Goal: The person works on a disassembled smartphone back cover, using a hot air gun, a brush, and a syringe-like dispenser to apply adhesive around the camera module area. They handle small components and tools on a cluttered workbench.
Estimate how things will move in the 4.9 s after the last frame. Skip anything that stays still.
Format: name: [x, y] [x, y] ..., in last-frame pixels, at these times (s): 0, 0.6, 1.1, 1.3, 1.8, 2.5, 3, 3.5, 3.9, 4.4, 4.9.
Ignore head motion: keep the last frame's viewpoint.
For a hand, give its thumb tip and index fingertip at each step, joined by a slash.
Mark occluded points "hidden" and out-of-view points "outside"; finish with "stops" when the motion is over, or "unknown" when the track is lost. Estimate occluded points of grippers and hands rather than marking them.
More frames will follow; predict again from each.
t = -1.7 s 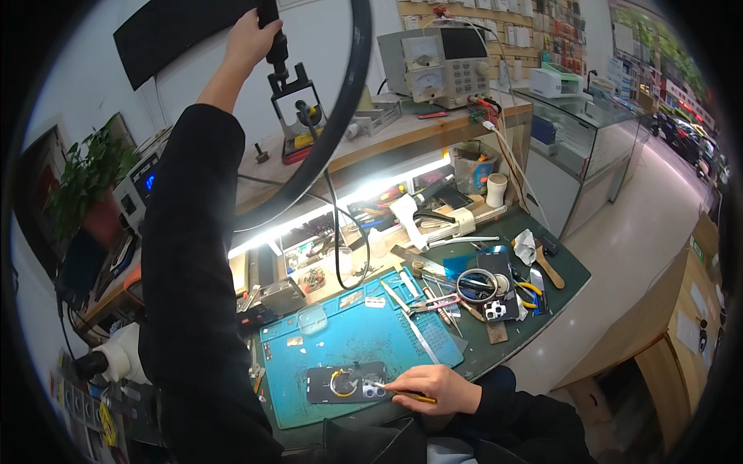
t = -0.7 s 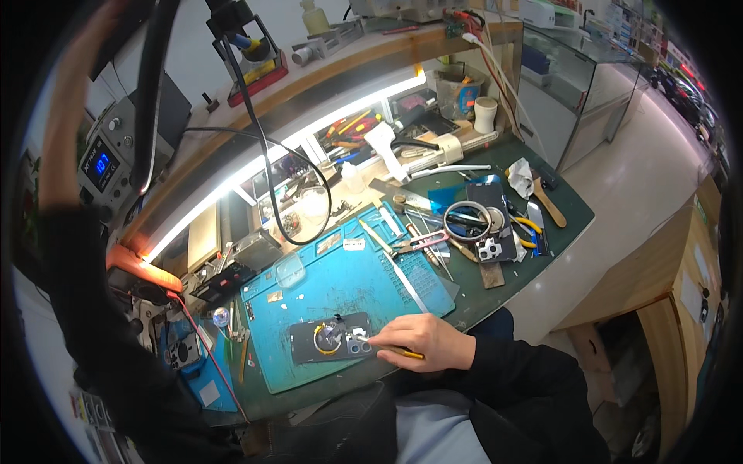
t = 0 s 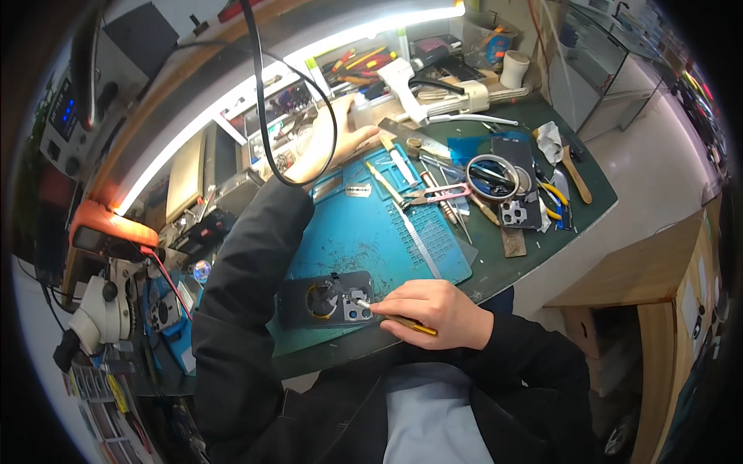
translucent squeeze bottle: [361, 114] [265, 241] [310, 306] [312, 305] [269, 280] [322, 223] stops
left hand: [368, 129]/[354, 97] [274, 258]/[268, 220] [305, 321]/[311, 294] [306, 320]/[313, 294] [284, 296]/[263, 254] [329, 323]/[332, 303] [331, 332]/[340, 307] stops
right hand: [387, 326]/[378, 311] [388, 325]/[377, 308] [390, 328]/[378, 310] [390, 327]/[378, 310] [390, 326]/[379, 310] [395, 328]/[379, 311] [402, 330]/[378, 312] [402, 327]/[380, 316] [401, 328]/[381, 316] [398, 331]/[382, 317] [397, 333]/[381, 316]

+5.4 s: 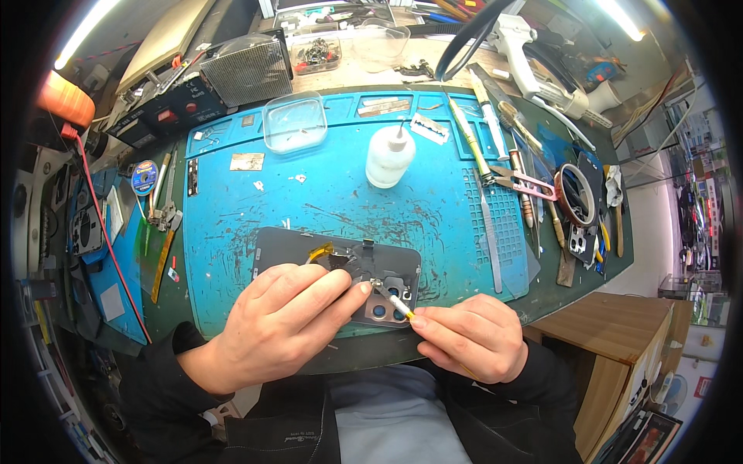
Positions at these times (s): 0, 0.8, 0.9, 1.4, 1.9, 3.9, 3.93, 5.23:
gold-handled craft knife: [432, 334] [437, 334] [437, 333] [434, 334] [461, 305] [379, 354] [364, 343] [321, 376]
tiny phone component: hidden hidden hidden [372, 282] [264, 308] [248, 299] [250, 303] hidden
left hand: [329, 314]/[361, 289] [334, 313]/[361, 282] [338, 311]/[361, 281] [357, 292]/[359, 278] [255, 308]/[261, 304] [242, 306]/[239, 295] [243, 308]/[239, 297] [236, 306]/[230, 296]
right hand: [425, 339]/[419, 318] [435, 332]/[425, 316] [433, 332]/[425, 316] [424, 339]/[419, 318] [440, 331]/[448, 296] [357, 392]/[354, 347] [341, 376]/[333, 337] [304, 425]/[287, 357]

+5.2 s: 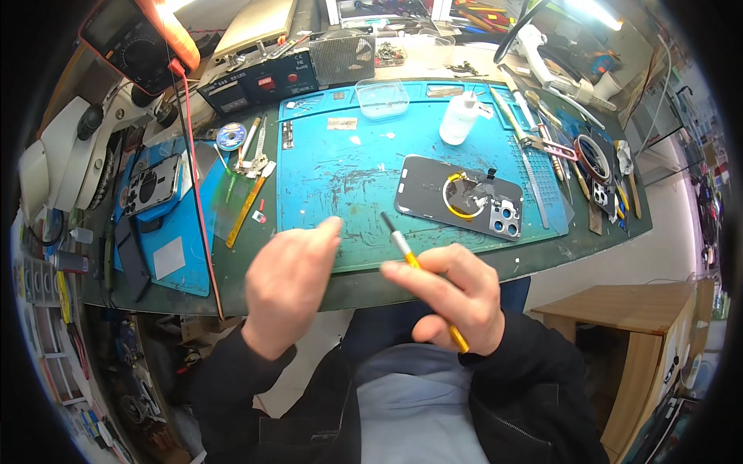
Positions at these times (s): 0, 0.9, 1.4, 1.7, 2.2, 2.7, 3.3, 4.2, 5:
gold-handled craft knife: [424, 278] [404, 278] [405, 281] [403, 277] [402, 277] [399, 275] [397, 274] [417, 259] [443, 258]
left hand: [322, 246]/[328, 224] [350, 287]/[349, 247] [355, 290]/[348, 251] [351, 287]/[347, 251] [342, 285]/[348, 255] [337, 287]/[346, 254] [333, 282]/[346, 252] [342, 255]/[348, 228] [344, 240]/[355, 230]
right hand: [401, 341]/[390, 266] [399, 302]/[393, 266] [411, 294]/[392, 267] [409, 292]/[389, 266] [406, 293]/[388, 267] [404, 292]/[385, 264] [400, 295]/[382, 265] [405, 276]/[398, 241] [419, 256]/[415, 234]

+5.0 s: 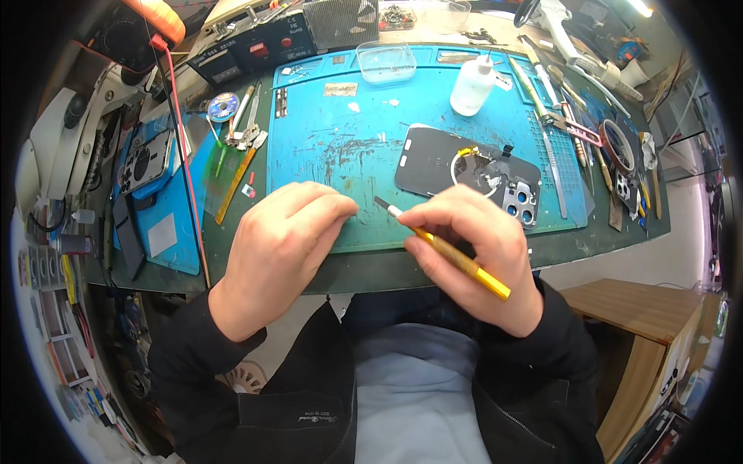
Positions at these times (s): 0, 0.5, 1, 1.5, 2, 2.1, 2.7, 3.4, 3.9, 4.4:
gold-handled craft knife: [441, 247] [464, 218] [516, 252] [585, 171] [585, 179] [584, 180] [583, 191] stops
tiny phone component: [354, 217] [361, 216] [353, 211] [350, 209] [354, 211] [354, 212] [344, 205] stops
left hand: [334, 219]/[347, 208] [341, 214]/[355, 206] [334, 211]/[349, 196] [331, 210]/[345, 194] [337, 208]/[355, 183] [338, 207]/[358, 179] [326, 200]/[355, 160] stops
right hand: [416, 240]/[412, 215] [400, 229]/[412, 218] [450, 262]/[458, 239] [581, 161]/[578, 138] [576, 157]/[571, 140] [545, 185]/[536, 170] [411, 223]/[382, 205] [408, 230]/[379, 202] stops

